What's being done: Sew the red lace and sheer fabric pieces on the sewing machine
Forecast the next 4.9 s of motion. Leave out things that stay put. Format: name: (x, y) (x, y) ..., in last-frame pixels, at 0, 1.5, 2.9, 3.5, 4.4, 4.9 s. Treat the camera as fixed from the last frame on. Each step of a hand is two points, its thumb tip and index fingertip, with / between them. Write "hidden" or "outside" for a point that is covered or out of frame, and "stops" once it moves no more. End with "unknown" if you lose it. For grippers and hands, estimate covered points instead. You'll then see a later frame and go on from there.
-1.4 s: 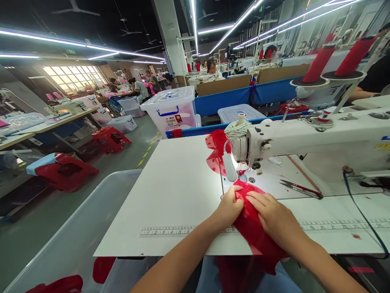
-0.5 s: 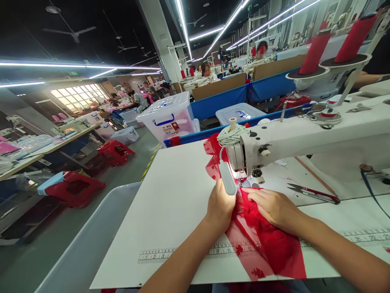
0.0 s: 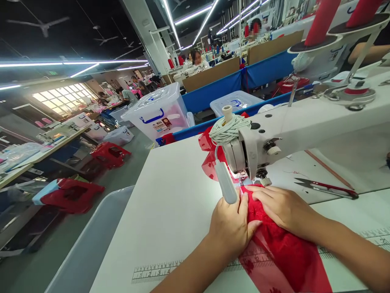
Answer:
red lace and sheer fabric piece: (282, 248) (281, 244) (282, 240) (280, 237) (279, 232) (279, 232)
left hand: (263, 220)/(248, 194) (268, 225)/(246, 195) (272, 241)/(251, 200) (262, 227)/(247, 192) (273, 242)/(248, 201) (269, 237)/(250, 198)
right hand: (266, 200)/(251, 200) (262, 198)/(249, 194) (269, 202)/(253, 201) (266, 198)/(252, 195) (272, 202)/(257, 206) (272, 198)/(255, 201)

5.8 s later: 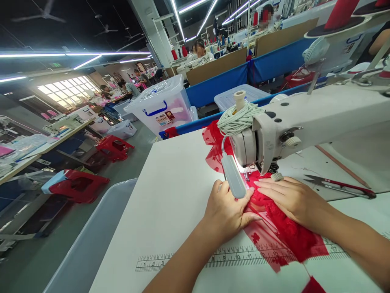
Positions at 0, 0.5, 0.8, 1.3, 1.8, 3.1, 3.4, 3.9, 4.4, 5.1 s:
red lace and sheer fabric piece: (280, 223) (282, 223) (282, 223) (278, 220) (275, 218) (268, 194) (265, 196) (270, 208) (264, 201) (267, 188)
left hand: (263, 217)/(251, 189) (272, 220)/(253, 195) (277, 232)/(255, 196) (277, 229)/(255, 192) (266, 219)/(253, 187) (255, 196)/(254, 211) (253, 201)/(251, 211) (257, 215)/(262, 218) (244, 196)/(249, 201) (262, 201)/(247, 200)
right hand: (278, 195)/(256, 191) (278, 196)/(260, 200) (279, 196)/(264, 200) (282, 194)/(262, 196) (280, 192)/(258, 190) (276, 223)/(261, 195) (279, 197)/(267, 200) (265, 199)/(264, 204) (268, 196)/(275, 205) (283, 185)/(271, 176)

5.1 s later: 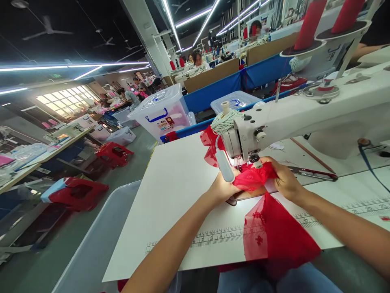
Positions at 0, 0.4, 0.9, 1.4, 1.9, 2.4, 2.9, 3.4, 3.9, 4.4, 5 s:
red lace and sheer fabric piece: (253, 177) (255, 173) (258, 168) (258, 190) (258, 195) stops
left hand: (249, 187)/(237, 187) (247, 183)/(231, 182) (244, 176)/(230, 180) (239, 190)/(243, 193) (245, 203)/(247, 189) (259, 212)/(247, 186) (258, 212)/(247, 185) (258, 210)/(246, 185) (253, 203)/(244, 180) (259, 211)/(244, 183) (259, 208)/(243, 183)
right hand: (266, 174)/(256, 167) (273, 170)/(265, 168) (273, 157)/(274, 167) (271, 178)/(254, 176) (256, 182)/(258, 190) (255, 185)/(247, 185) stops

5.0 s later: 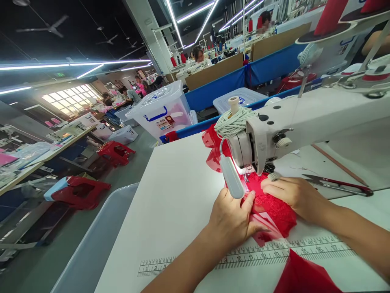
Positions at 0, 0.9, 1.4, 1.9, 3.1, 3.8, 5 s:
red lace and sheer fabric piece: (270, 210) (268, 208) (269, 207) (267, 205) (264, 203) (259, 189) (260, 194)
left hand: (276, 232)/(252, 194) (277, 234)/(256, 197) (281, 243)/(258, 197) (276, 232)/(257, 194) (278, 235)/(254, 198) (242, 194)/(252, 192) (243, 203)/(253, 204)

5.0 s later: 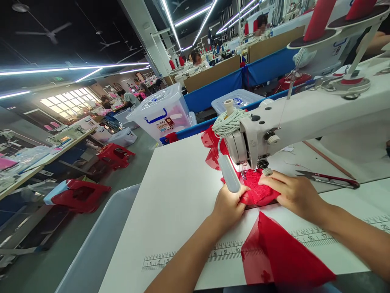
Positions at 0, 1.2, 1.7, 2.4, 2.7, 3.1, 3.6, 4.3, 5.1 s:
red lace and sheer fabric piece: (256, 190) (256, 192) (255, 193) (255, 190) (255, 189) (253, 187) (250, 186) (250, 183) (255, 180)
left hand: (241, 198)/(250, 199) (274, 234)/(258, 201) (272, 229)/(257, 197) (269, 225)/(251, 190) (273, 228)/(251, 191) (268, 223)/(249, 187) (274, 231)/(252, 190) (267, 220)/(248, 186) (243, 185)/(247, 191)
right hand: (283, 190)/(260, 185) (278, 197)/(271, 206) (277, 194)/(270, 204) (272, 189)/(261, 194) (272, 189)/(262, 194) (270, 187)/(259, 191) (267, 189)/(260, 193) unknown

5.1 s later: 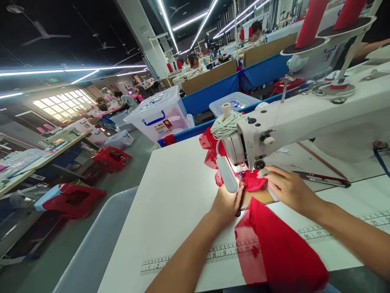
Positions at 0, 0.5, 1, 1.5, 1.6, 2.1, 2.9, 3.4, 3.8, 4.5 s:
red lace and sheer fabric piece: (252, 181) (248, 178) (251, 182) (248, 182) (248, 182) (248, 181) (247, 179) (246, 178) (246, 176) (245, 174)
red fabric piece with sheer edge: (274, 248) (271, 247) (270, 242) (270, 241) (274, 241) (275, 235) (273, 233) (271, 231) (269, 228) (268, 226)
left hand: (241, 186)/(244, 192) (244, 191)/(246, 184) (242, 188)/(246, 194) (248, 193)/(249, 194) (257, 201)/(250, 193) (274, 227)/(250, 192) (272, 218)/(249, 188) (271, 216)/(247, 185) (273, 219)/(251, 188) (270, 210)/(248, 183)
right hand: (272, 180)/(261, 182) (254, 185)/(253, 189) (257, 185)/(254, 179) (264, 188)/(255, 192) (264, 188)/(257, 193) (265, 187)/(262, 196) (266, 181)/(262, 191) (261, 183)/(254, 187) (265, 190)/(249, 190) (262, 187)/(251, 190)

